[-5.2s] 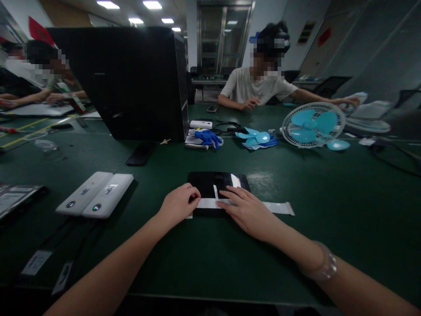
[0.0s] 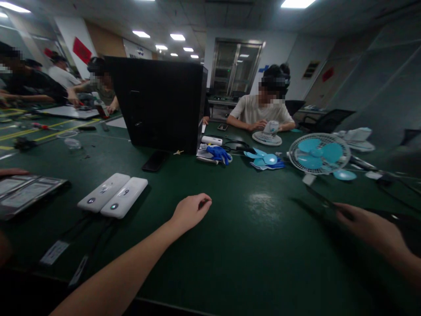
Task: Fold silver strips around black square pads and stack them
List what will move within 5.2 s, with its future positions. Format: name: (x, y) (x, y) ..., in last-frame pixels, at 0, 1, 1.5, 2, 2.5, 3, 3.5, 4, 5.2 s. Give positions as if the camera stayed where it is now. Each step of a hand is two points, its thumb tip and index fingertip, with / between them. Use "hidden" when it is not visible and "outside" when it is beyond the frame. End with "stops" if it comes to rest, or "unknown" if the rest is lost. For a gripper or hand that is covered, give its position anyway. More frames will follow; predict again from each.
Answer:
black square pad: (398, 225) (398, 225) (362, 214) (336, 207) (235, 197) (234, 199) (233, 200) (235, 210) (235, 210)
silver strip: (339, 209) (239, 224) (240, 224) (242, 232) (250, 254) (242, 219) (244, 209) (253, 213) (256, 222)
left hand: (211, 203)/(212, 202) (221, 224)/(221, 224) (220, 223)/(221, 223) (219, 228)/(221, 227) (216, 247)/(219, 234) (217, 219)/(218, 207) (212, 205)/(209, 190) (216, 209)/(213, 204) (217, 210)/(213, 211)
right hand: (326, 209)/(322, 204) (309, 210)/(310, 195) unknown

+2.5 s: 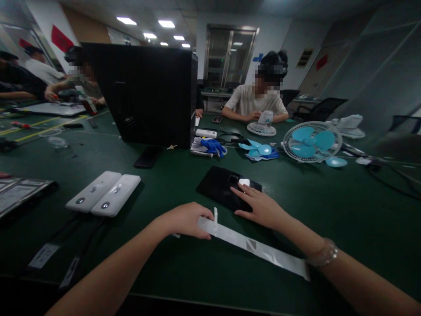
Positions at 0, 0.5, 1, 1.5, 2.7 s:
black square pad: (229, 189) (228, 191) (227, 192) (230, 202) (230, 202)
silver strip: (245, 243) (236, 210) (239, 200) (247, 203) (250, 212)
left hand: (211, 239)/(214, 226) (212, 212)/(213, 199) (207, 198)/(203, 184) (210, 202)/(207, 197) (211, 203)/(208, 204)
right hand: (237, 212)/(233, 187) (239, 222)/(226, 201) (244, 207)/(230, 194) (250, 208)/(234, 197) (242, 219)/(233, 212)

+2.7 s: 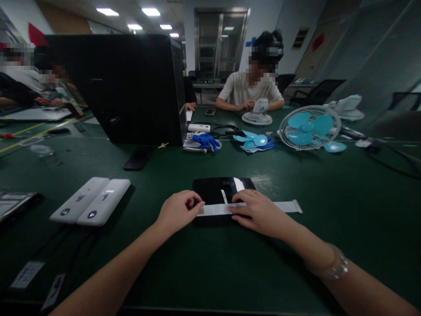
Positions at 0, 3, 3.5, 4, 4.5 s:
black square pad: (224, 198) hidden outside stops
silver strip: (245, 209) hidden hidden (386, 199) (240, 217)
left hand: (203, 203)/(200, 204) (197, 197)/(196, 201) (197, 198)/(196, 201) (199, 200)/(197, 203) (191, 183)/(208, 196)

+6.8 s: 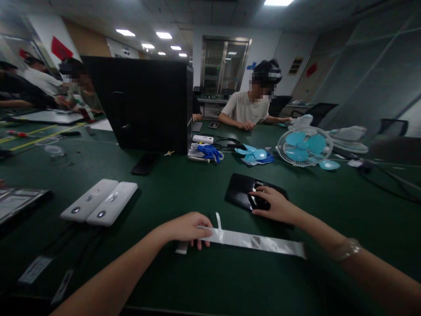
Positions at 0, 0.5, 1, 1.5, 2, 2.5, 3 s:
black square pad: (257, 196) (226, 209) stops
silver strip: (247, 241) (247, 250) (238, 225) (246, 223) stops
left hand: (213, 234)/(215, 237) (214, 238)/(213, 243) (212, 215)/(213, 221) (207, 213)/(205, 215) (211, 218)/(207, 218) (205, 200)/(202, 206) (204, 201)/(202, 208)
right hand: (255, 212)/(251, 193) (233, 232)/(222, 207) (244, 232)/(228, 223) (249, 227)/(230, 219) (240, 234)/(229, 223) (241, 238)/(231, 204) (239, 236)/(228, 204)

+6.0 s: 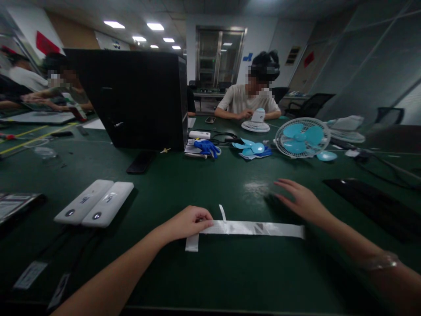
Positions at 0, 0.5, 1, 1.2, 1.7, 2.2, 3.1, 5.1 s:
black square pad: (375, 207) (313, 198) (269, 191) (254, 189) (221, 203) (224, 202) (224, 202) (358, 193)
silver strip: (247, 228) (249, 229) (247, 232) (247, 233) (243, 234) (243, 218) (246, 217) (363, 201)
left hand: (213, 224)/(214, 226) (213, 224)/(215, 226) (214, 227)/(214, 229) (213, 231)/(213, 232) (212, 231)/(210, 232) (211, 214)/(213, 217) (211, 218)/(211, 212) (200, 197)/(200, 194)

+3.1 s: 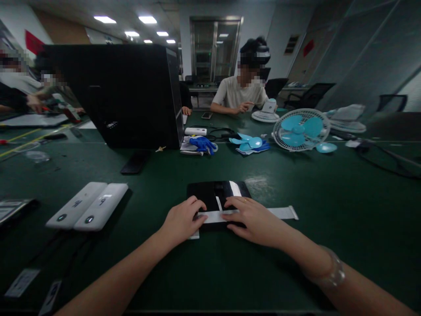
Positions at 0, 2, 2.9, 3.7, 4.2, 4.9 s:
black square pad: (219, 201) (358, 185) (375, 196) (375, 196) (361, 187) (254, 181)
silver strip: (242, 215) (363, 193) (306, 193) (241, 225) (246, 229) (245, 230)
left hand: (206, 217)/(206, 211) (194, 197)/(194, 192) (194, 195)/(198, 193) (208, 225)/(210, 224) stops
right hand: (231, 227)/(220, 218) (353, 187)/(372, 186) (293, 183)/(290, 185) (296, 181)/(299, 170) (351, 185)/(375, 186) (256, 186)/(258, 178)

